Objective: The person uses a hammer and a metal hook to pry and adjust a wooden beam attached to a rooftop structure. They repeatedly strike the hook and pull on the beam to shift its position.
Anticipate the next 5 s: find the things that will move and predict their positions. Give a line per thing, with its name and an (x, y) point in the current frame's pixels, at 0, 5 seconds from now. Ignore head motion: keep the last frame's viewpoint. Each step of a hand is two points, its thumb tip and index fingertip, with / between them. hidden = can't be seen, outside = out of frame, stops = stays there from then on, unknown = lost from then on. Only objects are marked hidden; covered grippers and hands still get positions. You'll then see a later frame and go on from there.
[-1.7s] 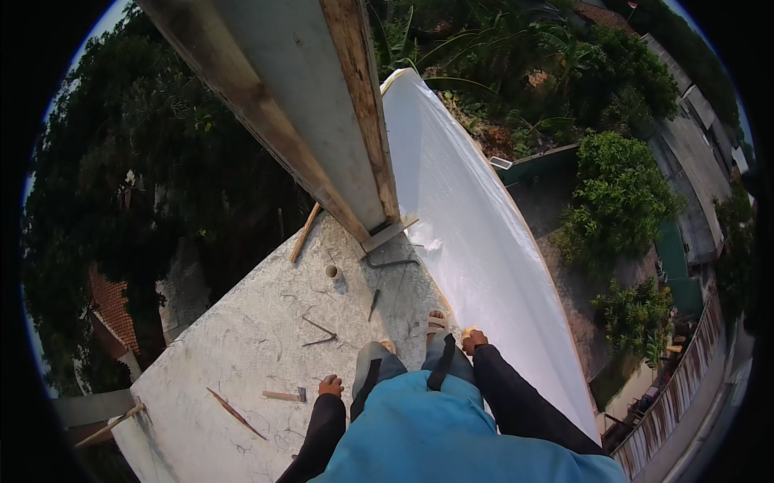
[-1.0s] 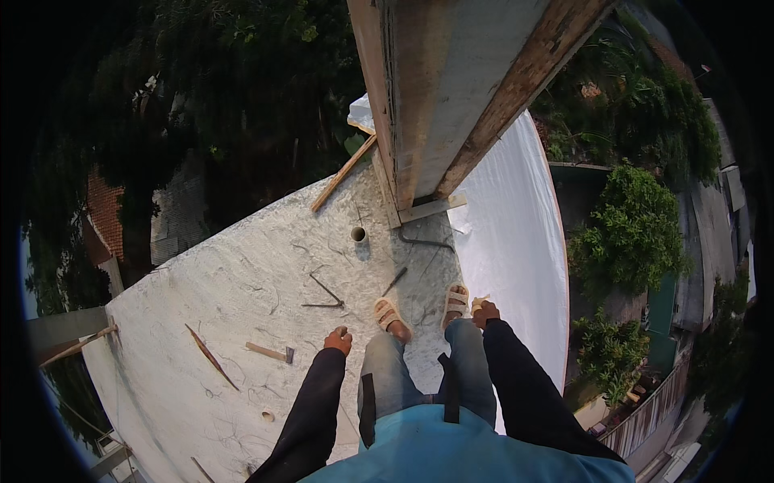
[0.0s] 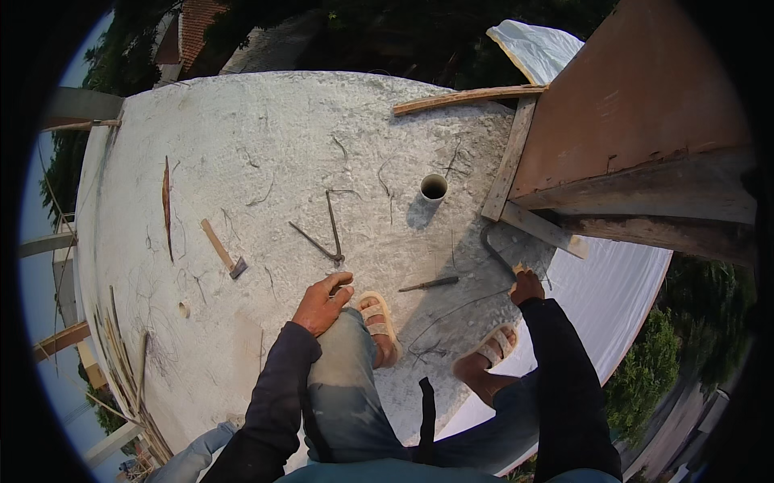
hooked steel pry bar: (497, 256) (595, 270)
right hand: (516, 287)/(518, 277) (590, 290)/(590, 290)

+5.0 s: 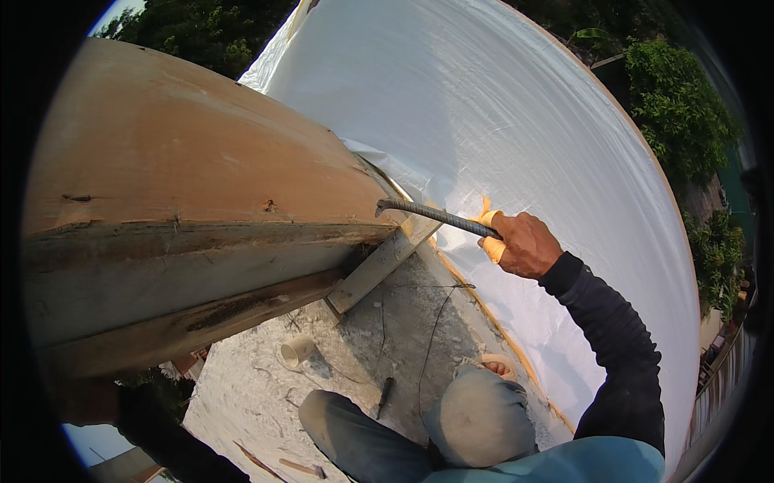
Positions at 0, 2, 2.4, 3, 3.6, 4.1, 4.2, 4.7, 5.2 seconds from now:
hooked steel pry bar: (460, 222) (378, 343) (351, 351) stops
long metal pincers: hidden (299, 427) (299, 427) (326, 416) (306, 441) (325, 411) (332, 401) (402, 285) (379, 121)
right hand: (486, 244)/(493, 237) (410, 352)/(405, 340) (387, 355)/(375, 352) (430, 315)/(418, 312) (329, 342)/(313, 338) (299, 423)/(246, 399) (295, 420)/(251, 398) (415, 340)/(427, 320) (420, 107)/(381, 79)

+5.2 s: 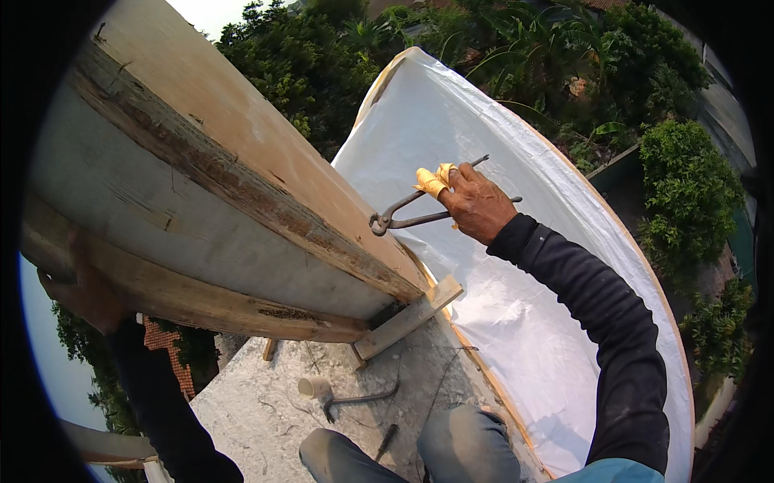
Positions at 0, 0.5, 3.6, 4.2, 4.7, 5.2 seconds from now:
long metal pincers: (426, 206) (407, 208) (409, 423) (396, 421) stops
left hand: (78, 230)/(46, 263) (75, 246)/(49, 271) (97, 311)/(73, 302) (330, 470)/(330, 466) outside outside
right hand: (452, 200)/(431, 179) (424, 193)/(406, 177) (429, 426)/(424, 420) (395, 398)/(386, 391) (411, 378)/(395, 371) (427, 361)/(421, 355)

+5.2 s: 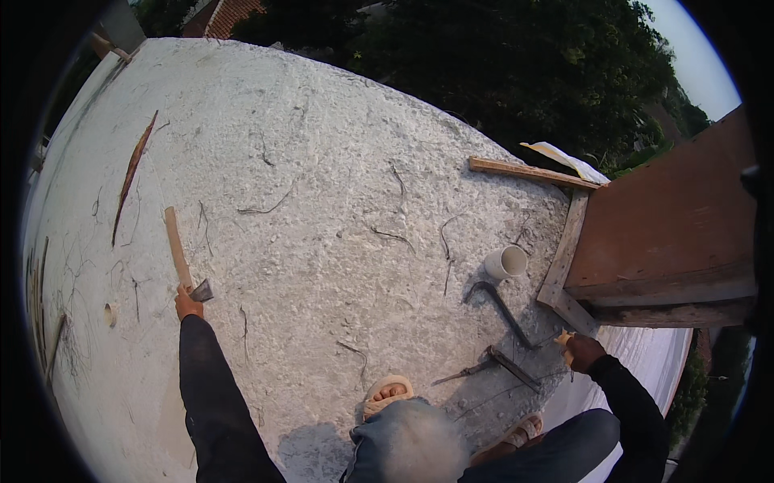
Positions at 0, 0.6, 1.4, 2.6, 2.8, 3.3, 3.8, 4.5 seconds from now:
wooden-handled hatchet hammer: (181, 260) (293, 344) (436, 294) (435, 289) (429, 299) (420, 287) (423, 293) (592, 271)
left hand: (196, 304)/(182, 283) (312, 347)/(295, 329) (368, 293)/(355, 263) (444, 290)/(433, 276) (442, 297)/(432, 275) (425, 286)/(416, 266) (425, 298)/(416, 279) (568, 316)/(562, 298)
right hand: (567, 358)/(569, 351) (381, 344)/(375, 308) (470, 324)/(489, 315) (463, 303)/(480, 295) (461, 319)/(474, 314) (451, 305)/(469, 297) (453, 314)/(477, 310) (572, 299)/(582, 259)

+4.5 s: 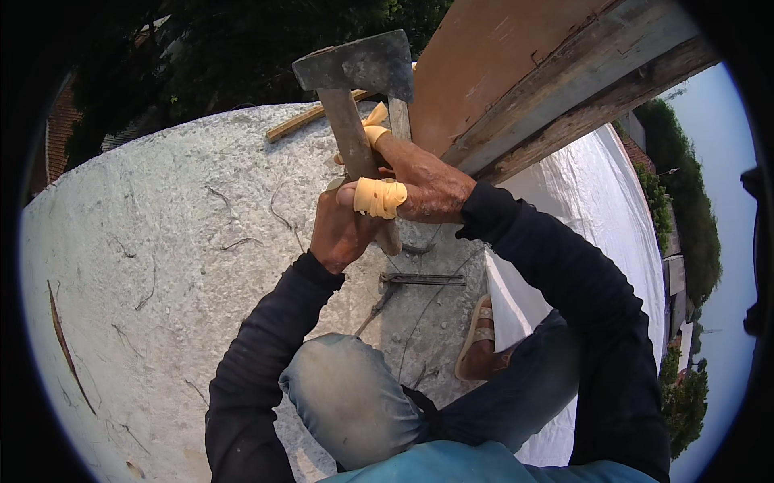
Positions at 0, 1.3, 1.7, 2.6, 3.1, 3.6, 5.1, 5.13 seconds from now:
hooked steel pry bar: (412, 250) (400, 173) (545, 223) (537, 214) (525, 183) stops
wooden-handled hatchet hammer: (360, 157) (518, 272) (533, 268) (540, 282) (544, 264) (519, 260) (492, 225) (497, 228)
left hand: (392, 209)/(380, 196) (341, 194)/(348, 177) (520, 240)/(516, 228) (538, 217)/(528, 218) (539, 179)/(528, 178) (527, 170)/(522, 168) (525, 178)/(520, 173) (525, 177)/(520, 173)
right hand: (359, 196)/(360, 152) (510, 268)/(510, 269) (530, 268)/(537, 264) (534, 283)/(540, 279) (538, 260)/(541, 262) (519, 248)/(516, 247) (496, 217)/(487, 216) (500, 219)/(492, 218)

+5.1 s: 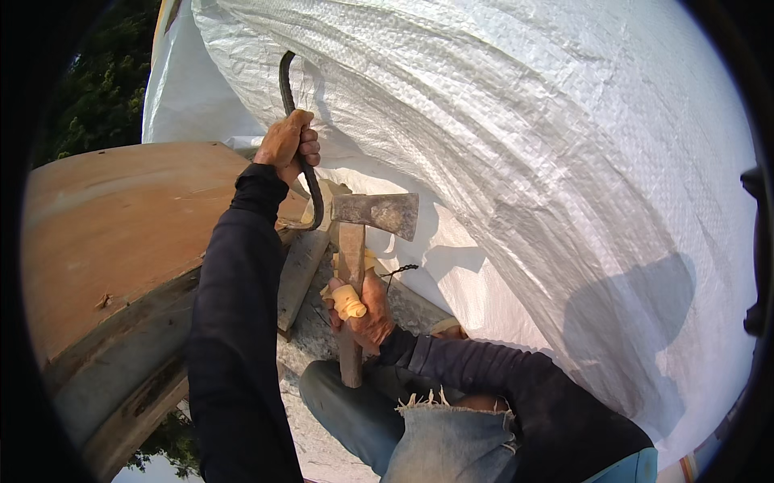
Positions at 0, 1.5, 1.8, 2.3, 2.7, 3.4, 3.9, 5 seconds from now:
hooked steel pry bar: (299, 145) (310, 146) (314, 149) (315, 147) (319, 147) (320, 147) (321, 149) (302, 136)
wooden-handled hatchet hammer: (351, 278) (365, 268) (368, 268) (342, 291) (346, 298) (345, 295) (332, 308) (368, 315)
left hand: (313, 112)/(298, 127) (327, 117)/(318, 131) (334, 126)/(322, 137) (333, 125)/(328, 136) (336, 125)/(329, 137) (337, 125)/(332, 138) (343, 129)/(335, 143) (313, 114)/(313, 138)
right hand: (334, 280)/(336, 269) (346, 259)/(340, 261) (347, 266)/(345, 261) (330, 280)/(326, 279) (331, 286)/(329, 282) (335, 274)/(325, 277) (319, 296)/(312, 299) (355, 316)/(351, 313)

